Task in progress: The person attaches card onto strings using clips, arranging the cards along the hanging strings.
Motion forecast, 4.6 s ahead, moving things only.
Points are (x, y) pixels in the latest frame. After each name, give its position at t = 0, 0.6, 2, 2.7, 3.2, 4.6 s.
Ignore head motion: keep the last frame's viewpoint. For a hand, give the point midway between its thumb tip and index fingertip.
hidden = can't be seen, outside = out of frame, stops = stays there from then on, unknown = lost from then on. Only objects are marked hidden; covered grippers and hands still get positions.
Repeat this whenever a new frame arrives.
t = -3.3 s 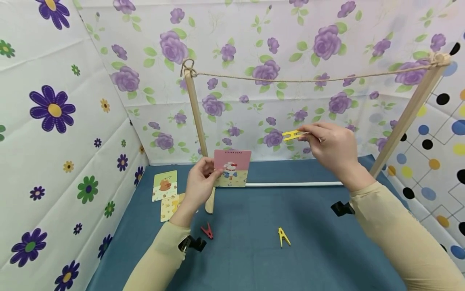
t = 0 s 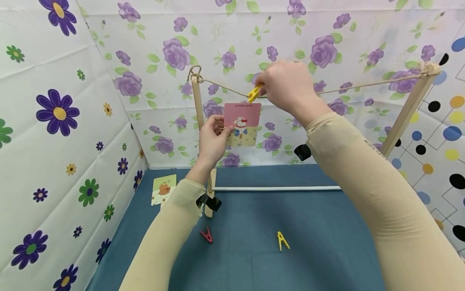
right hand: (254, 91) (257, 93) (256, 94) (257, 99) (248, 86) (250, 103)

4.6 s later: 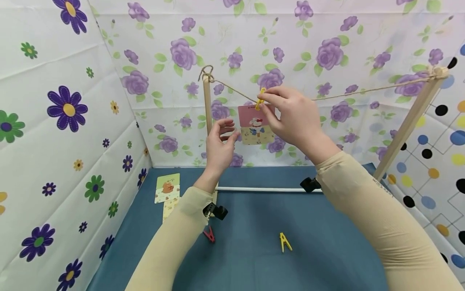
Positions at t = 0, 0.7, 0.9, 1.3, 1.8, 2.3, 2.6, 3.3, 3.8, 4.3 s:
left hand: (233, 127) (225, 143) (218, 150) (200, 164) (193, 182) (188, 193) (189, 197) (188, 204) stops
right hand: (256, 104) (265, 126) (271, 135) (279, 161) (281, 179) (282, 199) (280, 205) (281, 220) (278, 225) (278, 230)

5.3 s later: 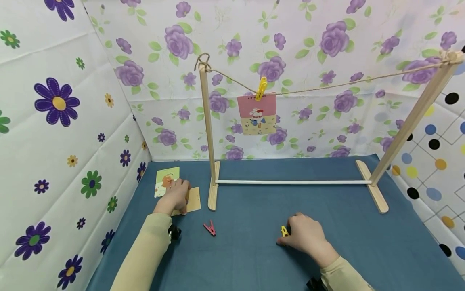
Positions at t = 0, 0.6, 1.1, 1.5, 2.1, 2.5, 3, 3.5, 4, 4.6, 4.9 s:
left hand: (187, 199) (186, 198) (186, 199) (187, 198) (187, 198) (188, 198) (188, 195) (185, 191) stops

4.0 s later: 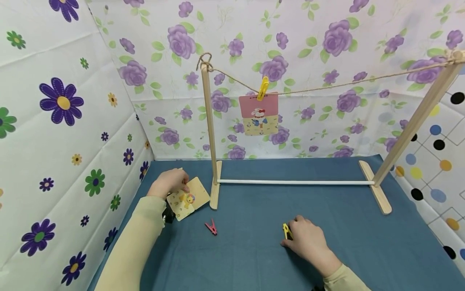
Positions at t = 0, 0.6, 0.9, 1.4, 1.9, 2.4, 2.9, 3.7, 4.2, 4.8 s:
yellow cartoon lion card: (188, 199) (188, 198) (188, 198) (188, 197) (187, 198) (186, 198) (184, 195) (183, 190) (184, 188) (185, 184)
yellow clothespin: (287, 231) (287, 231) (287, 230) (287, 231) (287, 230) (289, 229) (291, 221) (293, 210) (294, 202) (298, 196)
left hand: (186, 189) (186, 189) (185, 189) (186, 189) (184, 189) (184, 188) (180, 187) (175, 184) stops
right hand: (282, 235) (282, 235) (282, 235) (282, 234) (283, 236) (287, 231) (287, 223) (289, 211) (292, 202) (296, 194)

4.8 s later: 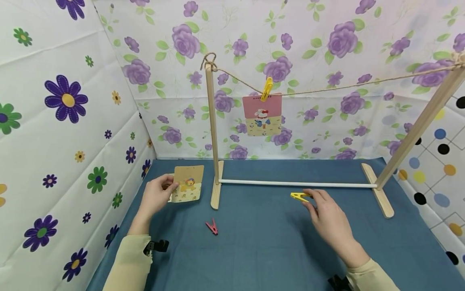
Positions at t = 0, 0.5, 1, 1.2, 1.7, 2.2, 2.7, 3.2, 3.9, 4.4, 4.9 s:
yellow cartoon lion card: (187, 184) (191, 183) (199, 183) (204, 182) (216, 182) (229, 180) (243, 178) (260, 172) (282, 163) (287, 152) (297, 141)
yellow clothespin: (300, 197) (303, 193) (306, 191) (307, 189) (313, 186) (320, 174) (330, 165) (341, 151) (347, 134) (347, 121) (342, 109)
left hand: (177, 181) (180, 182) (188, 182) (192, 183) (204, 182) (217, 180) (230, 177) (245, 171) (265, 160) (271, 151) (280, 140)
right hand: (298, 196) (302, 192) (305, 191) (308, 190) (313, 186) (324, 173) (332, 161) (346, 145) (353, 127) (350, 114) (346, 101)

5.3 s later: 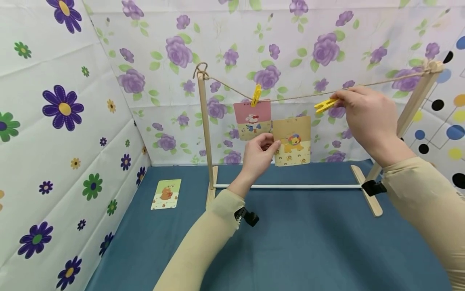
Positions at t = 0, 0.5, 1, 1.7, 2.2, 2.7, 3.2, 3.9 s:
yellow cartoon lion card: (292, 141) (295, 140) (299, 134) (301, 128) (302, 126) (301, 128) stops
yellow clothespin: (326, 105) (324, 97) (321, 91) (316, 88) (317, 91) (316, 94) (316, 95) (313, 101)
left hand: (275, 141) (279, 139) (282, 133) (284, 127) stops
right hand: (330, 97) (327, 90) (325, 84) (320, 81) (320, 82) (319, 84) (319, 86) (317, 93)

